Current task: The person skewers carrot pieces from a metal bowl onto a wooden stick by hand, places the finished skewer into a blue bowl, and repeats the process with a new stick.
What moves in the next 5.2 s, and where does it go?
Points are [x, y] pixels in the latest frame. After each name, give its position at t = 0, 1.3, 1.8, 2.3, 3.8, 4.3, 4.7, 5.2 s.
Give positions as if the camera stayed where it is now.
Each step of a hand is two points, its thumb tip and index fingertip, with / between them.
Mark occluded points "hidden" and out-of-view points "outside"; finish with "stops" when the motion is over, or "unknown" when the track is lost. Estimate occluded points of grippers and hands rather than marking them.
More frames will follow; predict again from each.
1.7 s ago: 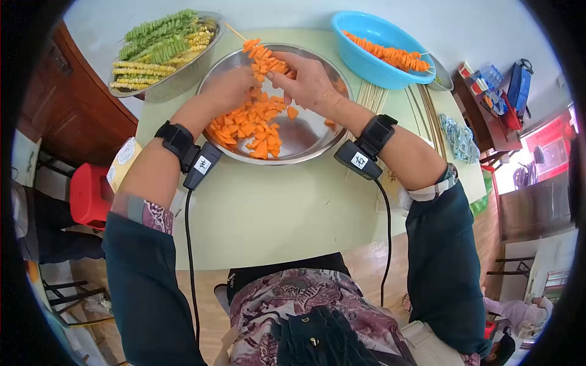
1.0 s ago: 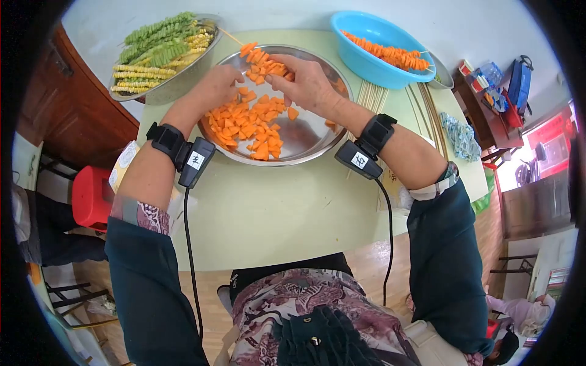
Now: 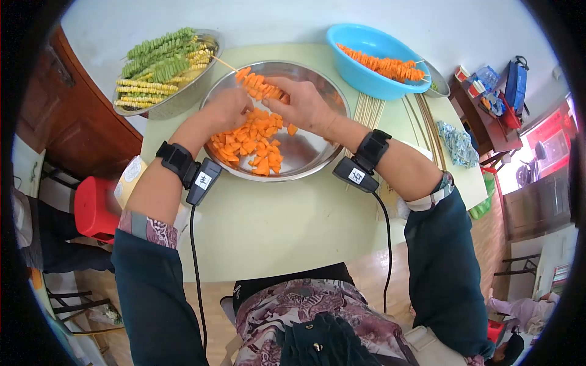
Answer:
orange carrot piece: [248, 113] [214, 53] [214, 52] [213, 54] [212, 53] [214, 56] [216, 56] [219, 59]
left hand: [240, 116]/[243, 113] [213, 55]/[217, 48] [212, 56]/[215, 48] [212, 56]/[215, 49] [213, 57]/[214, 50] [214, 60]/[217, 51] [215, 61]/[220, 52] [218, 63]/[223, 56]
right hand: [268, 103]/[269, 82] [270, 104]/[269, 85] [269, 104]/[270, 85] [269, 103]/[270, 87] [267, 103]/[270, 89] [270, 106]/[270, 86] [265, 108]/[268, 103] [268, 105]/[277, 97]

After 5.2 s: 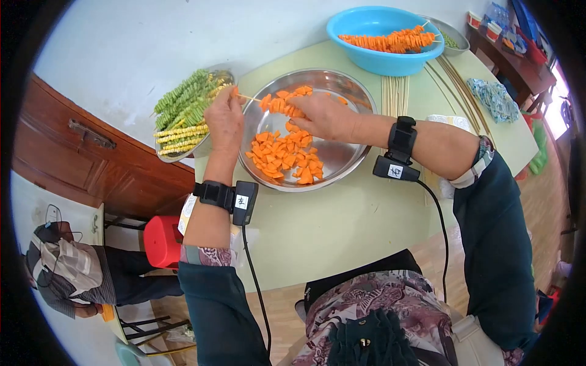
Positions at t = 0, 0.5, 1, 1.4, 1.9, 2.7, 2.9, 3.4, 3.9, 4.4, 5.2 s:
wooden skewer with carrot pieces: [294, 112] [290, 112] [293, 110] [296, 108] [300, 100] [295, 109] [294, 107] [295, 103] [296, 101] [292, 102] [292, 107]
orange carrot piece: [234, 92] [236, 92] [258, 97] [261, 95] [268, 88] hidden hidden hidden hidden hidden hidden
orange carrot piece: hidden hidden hidden hidden hidden hidden hidden [261, 119] [263, 115] [247, 98] [228, 89]
left hand: [235, 96]/[236, 89] [236, 96]/[238, 88] [253, 101]/[256, 92] [257, 100]/[261, 90] [253, 105]/[256, 92] [258, 130]/[264, 124] [266, 124]/[266, 117] [261, 110]/[261, 105] [263, 115]/[263, 102] [248, 100]/[248, 91] [227, 93]/[225, 87]
right hand: [291, 120]/[297, 110] [287, 123]/[296, 127] [288, 122]/[299, 125] [293, 121]/[297, 113] [291, 109]/[292, 95] [293, 118]/[294, 103] [293, 117]/[292, 100] [290, 115]/[290, 98] [291, 108]/[297, 108] [291, 112]/[290, 102] [289, 118]/[289, 104]

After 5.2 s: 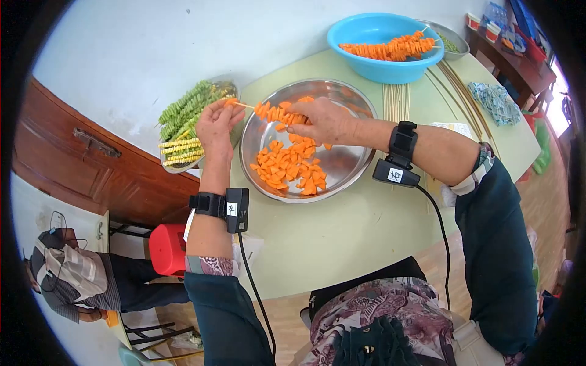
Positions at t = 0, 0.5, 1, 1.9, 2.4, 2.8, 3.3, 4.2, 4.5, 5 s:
wooden skewer with carrot pieces: [294, 119] [294, 121] [293, 125] [293, 125] [293, 125] [300, 120] [300, 124] [306, 107] stops
orange carrot piece: [231, 102] [230, 102] [231, 102] [237, 104] [240, 104] [253, 108] [262, 109] [270, 92] hidden hidden
orange carrot piece: hidden hidden hidden hidden hidden hidden hidden hidden [278, 127] [265, 117]
left hand: [230, 105]/[228, 100] [229, 105]/[227, 101] [232, 105]/[229, 102] [236, 107]/[236, 104] [239, 107]/[239, 106] [249, 109]/[250, 106] [258, 112]/[261, 105] [279, 165]/[283, 145] [276, 131]/[278, 118] [272, 132]/[272, 125]
right hand: [291, 130]/[292, 116] [292, 131]/[290, 116] [294, 137]/[294, 122] [288, 131]/[294, 139] [287, 133]/[293, 139] [298, 128]/[296, 111] [291, 128]/[295, 136] [297, 116]/[298, 103] [297, 112]/[302, 110] [297, 116]/[296, 101]

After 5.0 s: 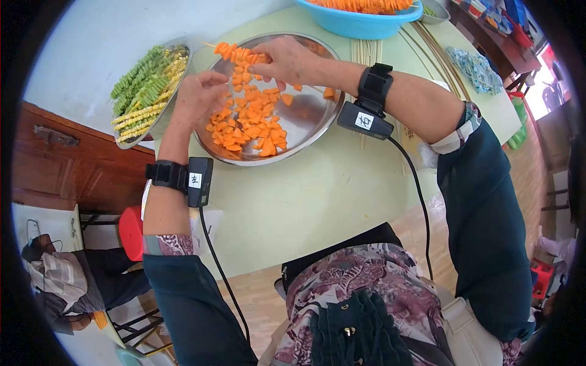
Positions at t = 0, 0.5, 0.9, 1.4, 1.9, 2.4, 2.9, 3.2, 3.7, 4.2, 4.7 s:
wooden skewer with carrot pieces: [259, 61] [251, 66] [247, 76] [248, 77] [247, 77] [245, 77] [246, 78] [246, 80] stops
orange carrot piece: [219, 75] [204, 65] [185, 63] [184, 64] [184, 63] [184, 64] [185, 64] [185, 65] stops
left hand: [226, 91]/[226, 83] [203, 70]/[203, 62] [181, 66]/[180, 60] [183, 66]/[182, 61] [182, 67]/[180, 63] [182, 67]/[180, 62] [183, 68]/[181, 63] [185, 67]/[184, 63] [184, 68]/[182, 62] [188, 69]/[188, 63] [188, 67]/[190, 61]
right hand: [253, 70]/[252, 54] [248, 78]/[244, 63] [248, 85]/[243, 69] [250, 87]/[246, 72] [246, 90]/[247, 73] [247, 88]/[245, 72] [247, 89]/[248, 72] [244, 93]/[248, 78] [243, 94]/[245, 84] [248, 91]/[246, 73] [247, 95]/[252, 83]

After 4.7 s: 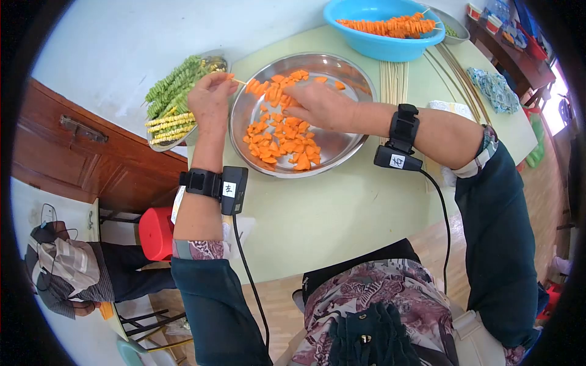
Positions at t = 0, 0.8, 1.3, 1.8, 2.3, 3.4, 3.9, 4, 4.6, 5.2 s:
wooden skewer with carrot pieces: [287, 100] [288, 100] [290, 101] [294, 89] [291, 88] [298, 84] [295, 85] [296, 85] [293, 85] [289, 94]
orange carrot piece: [230, 77] [234, 76] [247, 83] [255, 73] [249, 71] hidden hidden hidden hidden hidden
left hand: [228, 80]/[230, 74] [232, 80]/[231, 74] [239, 83]/[239, 77] [249, 82]/[245, 71] [244, 76]/[247, 68] [279, 122]/[275, 111] [263, 113]/[266, 107] [267, 112]/[268, 104] [260, 99]/[259, 96] [223, 78]/[225, 74]
right hand: [285, 112]/[290, 100] [286, 109]/[293, 100] [282, 111]/[286, 110] [287, 97]/[296, 97] [283, 91]/[286, 99] [291, 89]/[293, 87] [291, 93]/[292, 83] [291, 94]/[292, 84] [291, 94]/[288, 79] [288, 104]/[289, 91]

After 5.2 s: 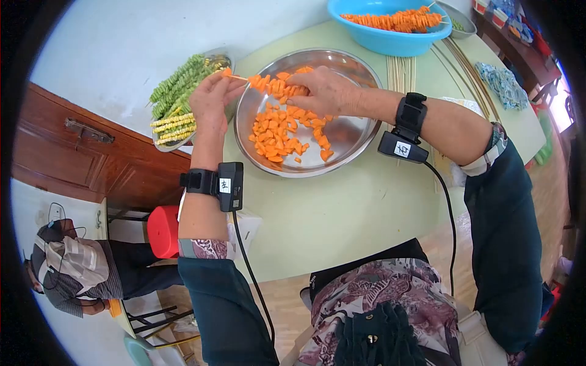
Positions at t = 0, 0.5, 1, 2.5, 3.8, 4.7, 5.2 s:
orange carrot piece: [226, 72] [229, 73] [232, 71] [254, 71] hidden hidden hidden
left hand: [226, 77]/[227, 73] [229, 77]/[230, 71] [230, 77]/[233, 68] [248, 85]/[246, 71] [267, 108]/[269, 102] [224, 77]/[225, 71] [224, 77]/[224, 72]
right hand: [292, 102]/[292, 88] [293, 103]/[294, 91] [290, 107]/[297, 110] [288, 97]/[292, 94] [290, 101]/[292, 88] [289, 106]/[288, 93] [290, 105]/[291, 94]

